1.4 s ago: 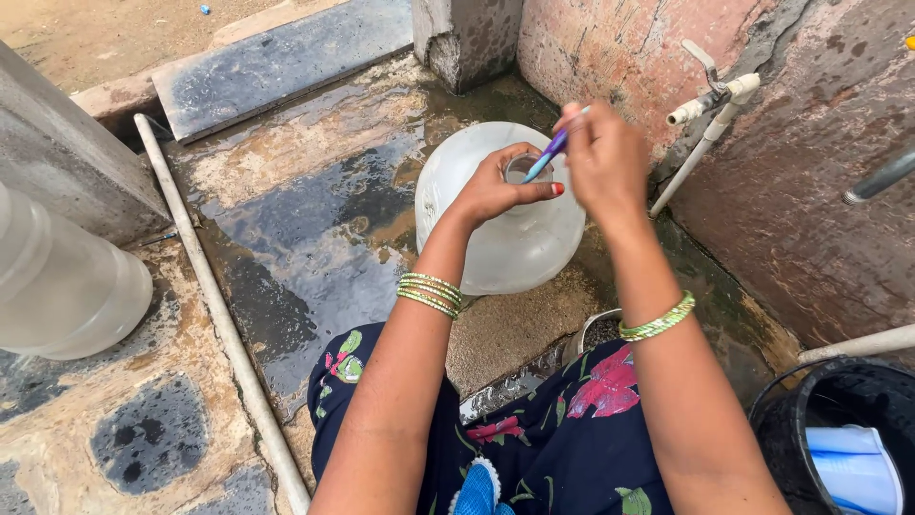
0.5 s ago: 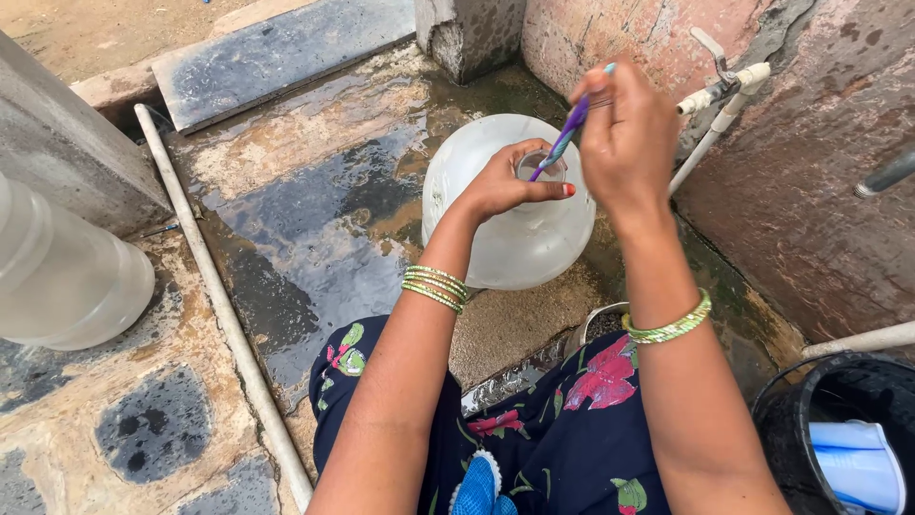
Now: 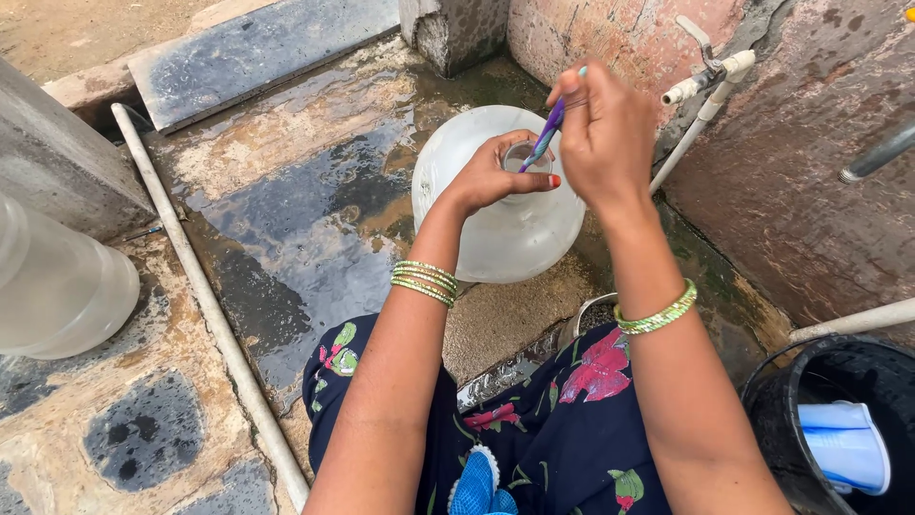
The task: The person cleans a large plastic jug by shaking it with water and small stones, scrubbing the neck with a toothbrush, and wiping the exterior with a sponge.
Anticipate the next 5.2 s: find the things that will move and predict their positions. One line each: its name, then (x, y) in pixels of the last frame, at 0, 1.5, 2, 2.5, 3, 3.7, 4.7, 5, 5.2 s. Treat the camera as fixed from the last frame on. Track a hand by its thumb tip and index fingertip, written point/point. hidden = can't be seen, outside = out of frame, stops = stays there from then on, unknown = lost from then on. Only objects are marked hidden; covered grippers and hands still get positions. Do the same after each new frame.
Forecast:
purple and teal toothbrush: (549, 130) (558, 124) (569, 116) (553, 126) (548, 128) (526, 144) (536, 137) (522, 156) (538, 138)
left hand: (554, 188)/(548, 158) (555, 191)/(539, 148) (554, 192)/(542, 151) (553, 192)/(541, 149) (551, 190)/(541, 140) (546, 178)/(533, 123) (551, 185)/(543, 143) stops
right hand: (575, 65)/(567, 97) (578, 61)/(567, 95) (590, 54)/(577, 88) (573, 67)/(570, 95) (569, 69)/(563, 98) (533, 101)/(536, 126) (555, 85)/(549, 107) (522, 117)/(534, 131) (550, 81)/(549, 106)

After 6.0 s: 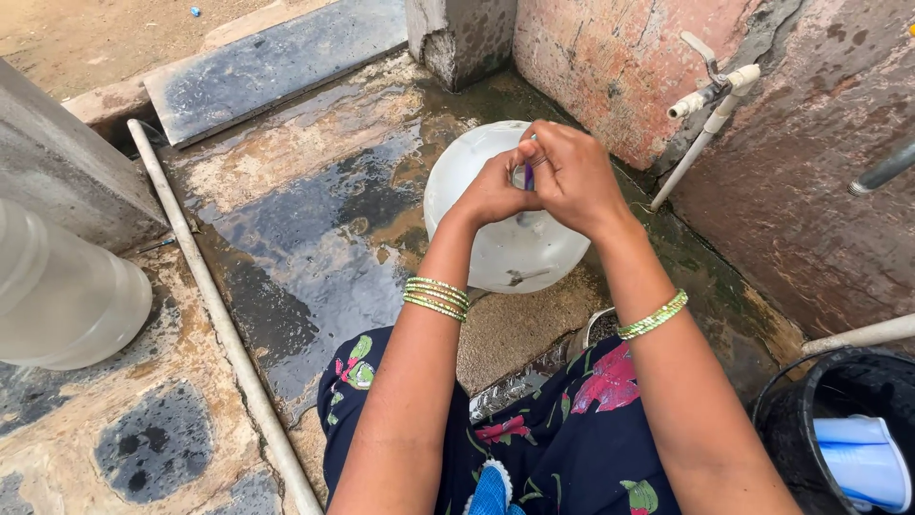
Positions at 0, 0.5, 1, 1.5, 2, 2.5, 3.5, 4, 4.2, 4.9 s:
large translucent plastic jug: (508, 207) (510, 212) (514, 212) (515, 212) (509, 201) (506, 208) (506, 208) (498, 198) (488, 216) (495, 207)
purple and teal toothbrush: (529, 179) (534, 181) (540, 170) (552, 164) (534, 168) (531, 174) (555, 150) (543, 159) (541, 173) (568, 141)
left hand: (554, 198)/(549, 159) (556, 210)/(554, 167) (559, 216)/(558, 177) (562, 212)/(560, 173) (553, 187)/(533, 137) (558, 196)/(546, 147) (565, 205)/(549, 162) (546, 190)/(524, 134) (548, 216)/(542, 143) (571, 203)/(541, 161)
right hand: (523, 136)/(534, 155) (537, 139)/(538, 146) (534, 119)/(544, 141) (554, 111)/(554, 140) (538, 144)/(549, 140) (535, 133)/(550, 149) (570, 102)/(568, 125) (554, 123)/(556, 140) (550, 133)/(551, 151) (597, 86)/(591, 108)

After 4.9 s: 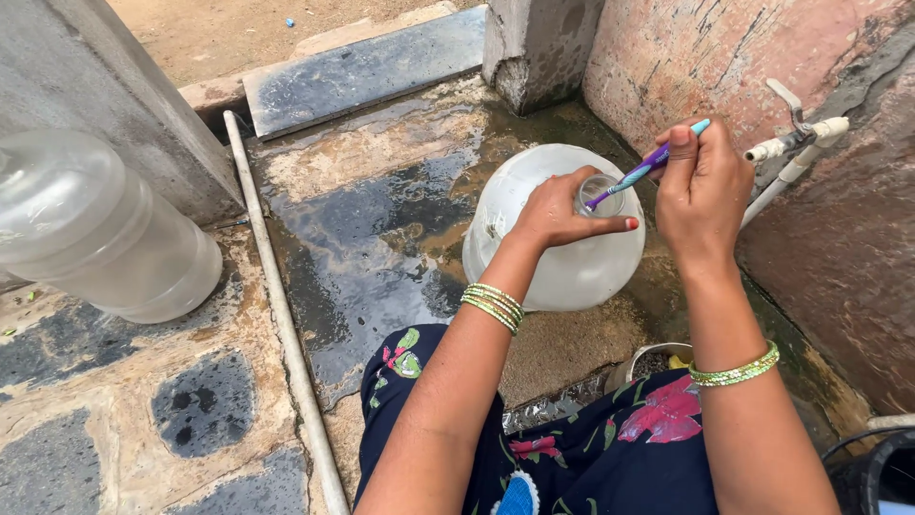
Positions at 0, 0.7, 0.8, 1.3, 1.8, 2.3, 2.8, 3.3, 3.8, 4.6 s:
large translucent plastic jug: (555, 227) (561, 231) (563, 231) (567, 233) (569, 233) (563, 235) (576, 233) (572, 235) (576, 238) (569, 231)
purple and teal toothbrush: (640, 170) (601, 203) (617, 190) (646, 182) (652, 180) (603, 211) (591, 217) (636, 199) (596, 204) (659, 195)
left hand: (633, 231)/(605, 188) (619, 229)/(604, 192) (628, 235)/(610, 197) (632, 243)/(614, 203) (632, 245)/(614, 206) (611, 235)/(602, 200) (617, 240)/(621, 200) (613, 251)/(630, 187) (585, 258)/(607, 218) (632, 236)/(640, 178)
right hand: (678, 121)/(668, 141) (624, 162)/(624, 173) (642, 148)/(638, 167) (668, 141)/(656, 159) (667, 133)/(655, 156) (617, 168)/(615, 187) (598, 217)/(604, 209) (681, 165)/(655, 183) (589, 199)/(593, 206) (725, 165)/(687, 178)

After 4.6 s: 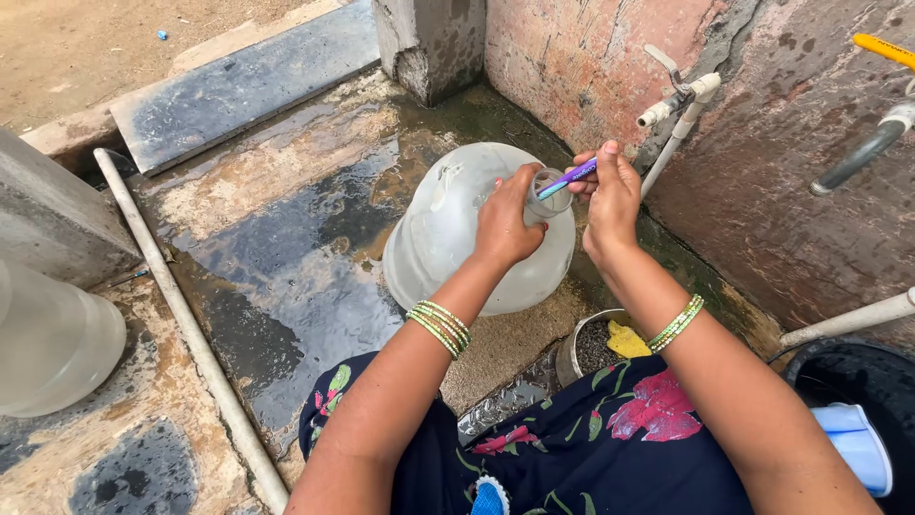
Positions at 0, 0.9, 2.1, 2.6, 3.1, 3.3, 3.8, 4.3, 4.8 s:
large translucent plastic jug: (480, 232) (495, 227) (479, 236) (478, 230) (494, 230) (500, 231) (502, 236) (497, 230) (477, 234)
purple and teal toothbrush: (559, 183) (533, 192) (509, 215) (518, 183) (517, 218) (503, 222) (523, 226) (524, 202) (501, 214)
left hand: (542, 227)/(538, 169) (527, 230)/(525, 167) (490, 258)/(509, 201) (519, 226)/(514, 170) (531, 250)/(530, 185) (517, 263)/(522, 219) (519, 266)/(533, 204) (531, 257)/(527, 197) (514, 256)/(517, 188)
right hand: (613, 146)/(582, 163) (549, 149)/(538, 175) (507, 177)/(511, 195) (542, 161)/(531, 168) (511, 180)/(512, 200) (500, 227)/(507, 220) (511, 198)/(523, 199) (532, 164)/(532, 183) (506, 204)/(508, 199)

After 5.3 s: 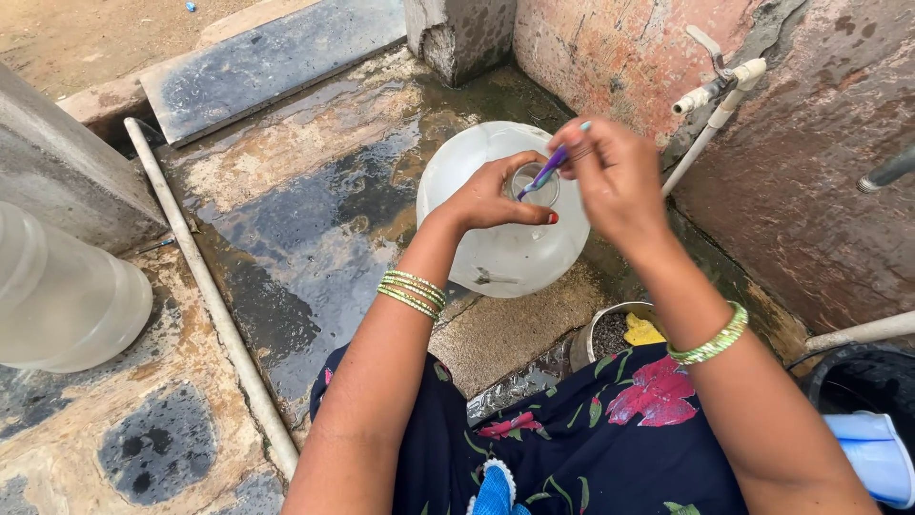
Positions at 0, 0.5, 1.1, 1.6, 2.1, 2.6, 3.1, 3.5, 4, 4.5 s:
large translucent plastic jug: (503, 209) (508, 208) (512, 202) (518, 202) (512, 202) (511, 203) (512, 205) (512, 191) (502, 199) (498, 204)
purple and teal toothbrush: (548, 167) (536, 183) (549, 183) (550, 178) (555, 166) (574, 157) (574, 168) (538, 175) (536, 165) (542, 164)
left hand: (550, 224)/(552, 168) (547, 227)/(552, 185) (550, 212)/(545, 152) (563, 227)/(554, 152) (557, 230)/(552, 162) (554, 231)/(549, 169) (551, 234)/(552, 172) (544, 194)/(533, 144) (551, 225)/(541, 159) (543, 228)/(540, 170)
right hand: (569, 126)/(554, 146) (557, 139)/(550, 150) (546, 157)/(552, 160) (557, 148)/(560, 154) (565, 130)/(563, 137) (598, 104)/(586, 128) (588, 122)/(586, 140) (534, 163)/(547, 165) (555, 127)/(550, 143) (559, 118)/(551, 142)

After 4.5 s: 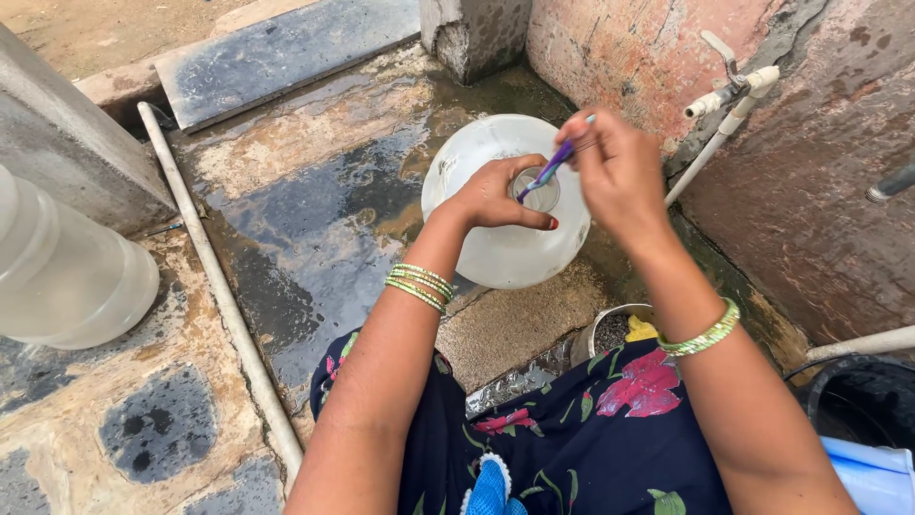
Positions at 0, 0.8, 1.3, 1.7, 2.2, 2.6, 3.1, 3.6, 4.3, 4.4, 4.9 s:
purple and teal toothbrush: (552, 163) (542, 181) (547, 177) (546, 178) (533, 191) (555, 182) (597, 149) (597, 155) (546, 177) (570, 160) (582, 160)
right hand: (571, 118)/(563, 141) (543, 151)/(547, 158) (558, 144)/(555, 162) (556, 141)/(554, 157) (536, 161)/(542, 166) (571, 147)/(563, 163) (638, 97)/(613, 121) (640, 96)/(617, 125) (550, 148)/(552, 164) (605, 108)/(590, 134) (621, 106)/(606, 132)

